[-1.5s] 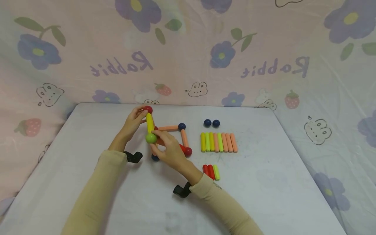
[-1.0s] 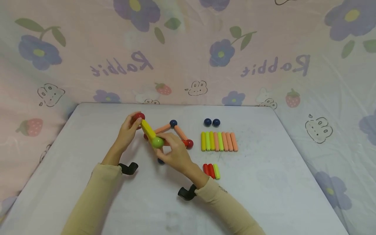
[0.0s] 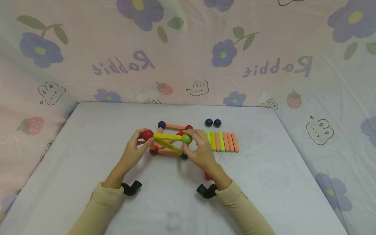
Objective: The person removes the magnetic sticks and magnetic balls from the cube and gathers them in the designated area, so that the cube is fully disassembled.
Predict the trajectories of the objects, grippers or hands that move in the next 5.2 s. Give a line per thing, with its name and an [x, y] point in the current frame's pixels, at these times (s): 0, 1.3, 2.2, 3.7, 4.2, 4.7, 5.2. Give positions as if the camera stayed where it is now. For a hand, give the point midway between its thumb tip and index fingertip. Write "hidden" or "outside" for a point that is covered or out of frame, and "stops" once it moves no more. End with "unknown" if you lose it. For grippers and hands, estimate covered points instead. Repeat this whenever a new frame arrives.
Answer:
green magnetic ball: [186, 138] [194, 144] [188, 145] [224, 124] [222, 123] [224, 127] [224, 127]
long yellow magnetic stick: [168, 137] [174, 141] stops
red magnetic ball: [147, 135] [154, 142] stops
long yellow magnetic stick: [164, 144] [169, 148] stops
left hand: [153, 135] [157, 143] stops
right hand: [185, 138] [190, 143] [193, 141] [228, 122] [227, 122] [229, 120] [198, 132]

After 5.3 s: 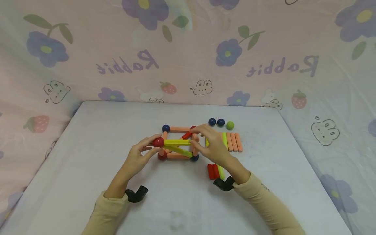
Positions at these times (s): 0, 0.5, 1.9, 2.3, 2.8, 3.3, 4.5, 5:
long yellow magnetic stick: [178, 142] [171, 142] [218, 140] [235, 138] [245, 140] stops
right hand: [192, 137] [170, 146] [217, 139] [235, 137] [247, 137] [245, 138] [203, 153] [196, 155]

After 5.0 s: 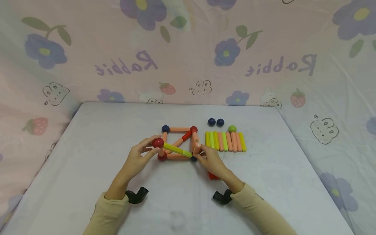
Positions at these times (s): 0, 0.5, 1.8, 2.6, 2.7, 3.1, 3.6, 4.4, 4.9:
long peach magnetic stick: [196, 149] [202, 145] [244, 135] [247, 141] stops
long peach magnetic stick: [196, 138] [196, 138] [197, 136] [196, 136] [197, 136] [196, 135] [196, 137] [200, 133] [212, 134]
right hand: [196, 155] [201, 151] [248, 139] [250, 143] [248, 141] [221, 144] [198, 139] [196, 134] [207, 138]

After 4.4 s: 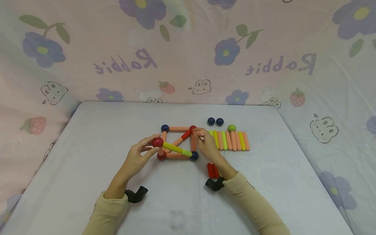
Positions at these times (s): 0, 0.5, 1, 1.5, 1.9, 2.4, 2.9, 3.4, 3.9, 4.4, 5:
long peach magnetic stick: [199, 133] [211, 134] [231, 136] [245, 137] [250, 138] stops
right hand: [195, 133] [206, 138] [229, 141] [246, 142] [253, 141] [253, 142] [253, 141] [232, 140] [211, 136] [198, 132] [194, 131]

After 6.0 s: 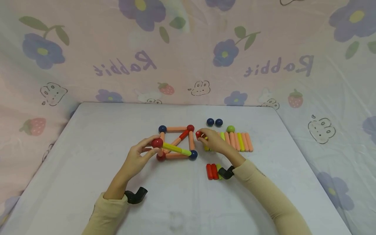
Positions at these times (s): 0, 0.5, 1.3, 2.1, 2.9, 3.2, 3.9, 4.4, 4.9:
short red magnetic stick: [199, 134] [218, 150] [225, 171] hidden [225, 171] stops
red magnetic ball: [157, 143] [158, 143] [155, 142] [154, 142] [155, 149] [156, 148] [165, 142] [186, 135] [200, 130]
long yellow magnetic stick: [172, 148] [173, 148] [170, 148] [170, 148] [164, 152] [164, 152] [167, 153] [171, 154] [170, 154]
left hand: [161, 144] [161, 143] [157, 143] [158, 142] [161, 153] stops
right hand: [198, 137] [218, 151] [224, 170] [200, 158] [155, 150] [154, 150] [164, 144] [186, 137] [200, 130]

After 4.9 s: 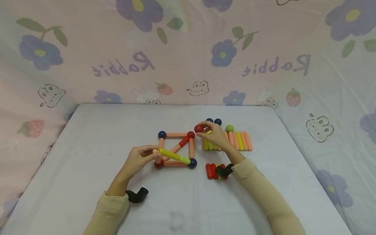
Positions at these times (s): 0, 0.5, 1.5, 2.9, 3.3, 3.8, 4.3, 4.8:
red magnetic ball: [199, 129] [200, 122] stops
long yellow magnetic stick: [169, 154] [169, 154] [170, 154] [169, 153] [169, 153] [169, 153] [173, 150] [182, 144]
left hand: [161, 153] [161, 153] [162, 153] [163, 151] [163, 152] [161, 164] stops
right hand: [199, 130] [201, 123] [203, 122] [190, 140] [177, 158] [176, 159] [177, 157] [185, 152]

